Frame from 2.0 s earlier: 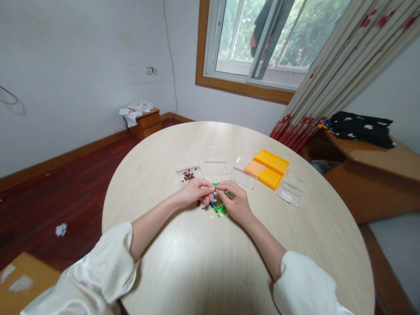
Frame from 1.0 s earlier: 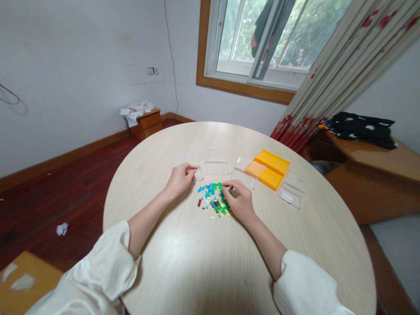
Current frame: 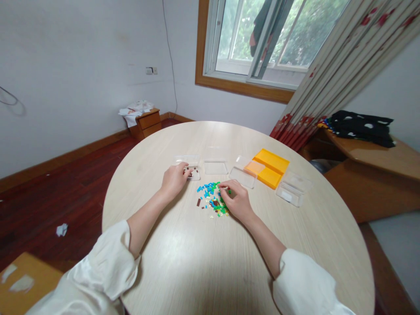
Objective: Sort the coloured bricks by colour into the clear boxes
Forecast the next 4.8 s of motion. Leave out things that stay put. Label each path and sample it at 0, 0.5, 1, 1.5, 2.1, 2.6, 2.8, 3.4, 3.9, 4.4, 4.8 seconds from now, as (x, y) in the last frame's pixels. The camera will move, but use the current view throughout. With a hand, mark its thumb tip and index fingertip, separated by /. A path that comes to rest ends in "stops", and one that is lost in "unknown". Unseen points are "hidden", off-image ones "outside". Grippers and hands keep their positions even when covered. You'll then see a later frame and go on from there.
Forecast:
long brown brick: (199, 202) (199, 202) (200, 202) (201, 202) (201, 199) (192, 170) hidden hidden hidden hidden hidden
left hand: (191, 170)/(190, 168) (208, 189)/(205, 194) (205, 199)/(208, 202) (203, 205)/(204, 202) (197, 200)/(204, 202) (191, 171)/(195, 170) (189, 169)/(192, 167) (213, 192)/(215, 192) (190, 170)/(188, 176) (202, 182)/(199, 185) (213, 202)/(215, 203)
right hand: (223, 189)/(218, 190) (223, 198)/(218, 201) (217, 199)/(215, 200) (219, 195)/(216, 196) (224, 188)/(217, 190) (220, 189)/(217, 190) (221, 189)/(216, 189) (218, 192)/(215, 192) (218, 200)/(215, 199) (215, 203)/(215, 201) (216, 202)/(217, 202)

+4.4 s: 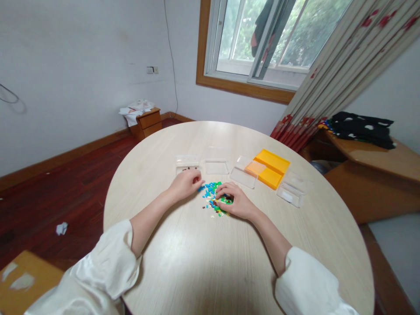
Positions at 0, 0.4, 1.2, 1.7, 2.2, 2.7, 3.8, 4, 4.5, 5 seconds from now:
flat brown brick: (216, 202) (216, 202) (216, 202) (216, 198) (219, 191) (219, 189) (215, 191) (215, 191) stops
left hand: (203, 182)/(200, 185) (214, 202)/(216, 203) (214, 201)/(215, 204) (213, 199)/(213, 202) (210, 193)/(211, 195) (210, 188)/(215, 189) (212, 192)/(215, 191) (212, 192)/(215, 192) stops
right hand: (216, 202)/(216, 201) (216, 202)/(218, 202) (215, 205)/(217, 203) (218, 198)/(217, 200) (221, 192)/(219, 193) (221, 191)/(220, 190) (216, 191)/(217, 190) stops

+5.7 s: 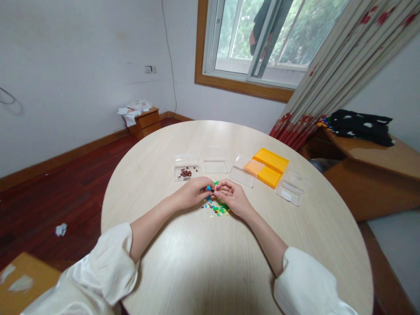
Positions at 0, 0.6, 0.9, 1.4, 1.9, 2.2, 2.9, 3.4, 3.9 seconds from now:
flat brown brick: (215, 189) (214, 188) (214, 188) (215, 187) (215, 186) (215, 186) (214, 185) (200, 167) (191, 165)
left hand: (211, 192)/(214, 193) (211, 191)/(211, 192) (212, 193)/(213, 194) (213, 191)/(213, 191) (213, 189)/(213, 188) (213, 189)/(213, 189) (212, 189)/(213, 188) (202, 169)/(201, 171) (190, 168)/(192, 168)

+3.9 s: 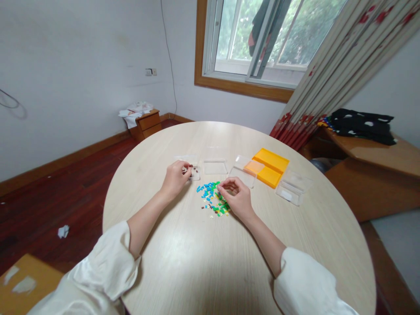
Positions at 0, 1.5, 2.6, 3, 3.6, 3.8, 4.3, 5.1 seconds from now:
few small brown bricks: hidden (229, 197) (229, 193) (229, 195) (228, 189) (228, 188) (230, 193) (231, 201)
left hand: (190, 169)/(192, 169) (201, 195)/(207, 199) (206, 201)/(206, 204) (210, 197)/(211, 199) (213, 205)/(214, 208) (211, 207)/(212, 210) (207, 201)/(208, 208) (209, 192)/(207, 196)
right hand: (217, 187)/(223, 186) (235, 197)/(230, 200) (228, 195)/(226, 196) (230, 194)/(229, 197) (232, 190)/(227, 191) (232, 190)/(225, 190) (233, 193)/(227, 195) (230, 203)/(225, 204)

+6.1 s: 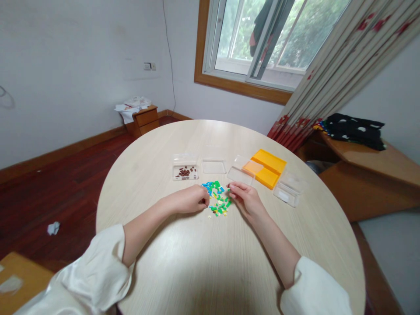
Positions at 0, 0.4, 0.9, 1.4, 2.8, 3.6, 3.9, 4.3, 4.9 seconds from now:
small brown brick: hidden hidden hidden hidden (211, 199) (202, 182) (184, 166) hidden hidden
few small brown bricks: (228, 186) (231, 185) hidden hidden (229, 192) (205, 182) (186, 165) hidden hidden
left hand: (203, 205)/(207, 212) (210, 188)/(209, 189) (203, 181)/(203, 180) (205, 178)/(201, 181) (210, 184)/(221, 197) (198, 173)/(211, 177) (178, 162)/(187, 163) (178, 161)/(182, 161) (183, 170)/(174, 161)
right hand: (228, 187)/(228, 186) (231, 186)/(230, 182) (218, 199)/(220, 202) (215, 212)/(213, 215) (235, 183)/(227, 178) (233, 187)/(228, 176) (232, 187)/(227, 177) stops

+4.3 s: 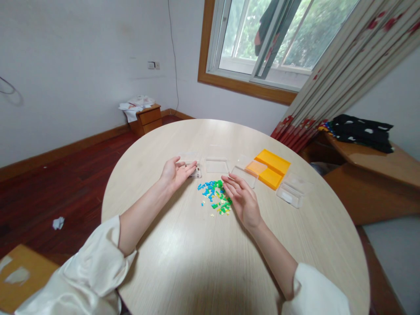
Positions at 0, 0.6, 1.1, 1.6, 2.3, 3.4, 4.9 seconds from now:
left hand: (182, 159)/(185, 160) (186, 168)/(177, 159) (186, 169)/(178, 159) (184, 165)/(185, 160) (203, 167)/(200, 174) (199, 178)/(205, 178) (202, 187)/(208, 185)
right hand: (234, 187)/(231, 177) (235, 188)/(232, 178) (235, 189)/(233, 179) (234, 191)/(231, 181) (228, 196)/(218, 196) (221, 198)/(209, 192) (222, 192)/(212, 183)

